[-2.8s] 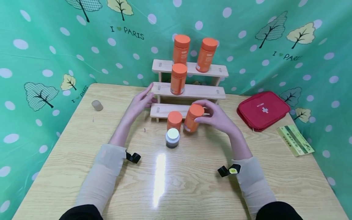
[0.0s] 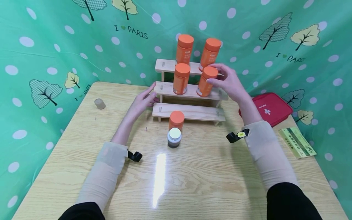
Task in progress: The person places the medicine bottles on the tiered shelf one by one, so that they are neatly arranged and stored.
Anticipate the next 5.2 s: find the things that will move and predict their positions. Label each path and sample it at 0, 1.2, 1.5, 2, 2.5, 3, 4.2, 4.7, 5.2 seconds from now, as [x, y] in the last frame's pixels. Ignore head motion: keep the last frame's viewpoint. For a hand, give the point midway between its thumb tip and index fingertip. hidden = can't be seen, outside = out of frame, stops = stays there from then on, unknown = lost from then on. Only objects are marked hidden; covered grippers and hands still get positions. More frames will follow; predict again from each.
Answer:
right hand: [206, 72] [207, 80] [210, 83] [213, 92] [203, 97] [184, 108] [174, 117] [174, 115] [174, 108]

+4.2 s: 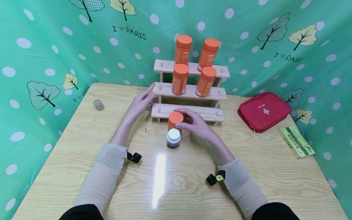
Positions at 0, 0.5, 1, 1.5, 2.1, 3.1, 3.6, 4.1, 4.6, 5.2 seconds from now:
orange medicine bottle: [175, 122] [175, 121] [175, 116] [176, 108] [177, 104] stops
right hand: [172, 118] [172, 116] [173, 108] [173, 100] [174, 96] [175, 96] stops

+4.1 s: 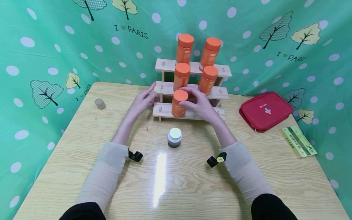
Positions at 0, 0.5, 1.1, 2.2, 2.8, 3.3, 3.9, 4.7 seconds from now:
small dark bottle with white cap: [175, 137] [175, 137] [175, 137] [175, 137] [175, 137] [175, 137] [175, 137] [184, 130]
right hand: [177, 95] [178, 95] [179, 95] [181, 118] [172, 130] [171, 136] [171, 136] [180, 128]

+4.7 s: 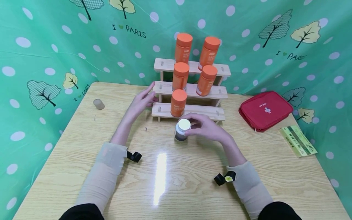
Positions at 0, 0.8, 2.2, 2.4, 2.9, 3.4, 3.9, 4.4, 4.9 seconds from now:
small dark bottle with white cap: [183, 130] [196, 114] [202, 108] stops
right hand: [179, 128] [195, 110] [201, 102] stops

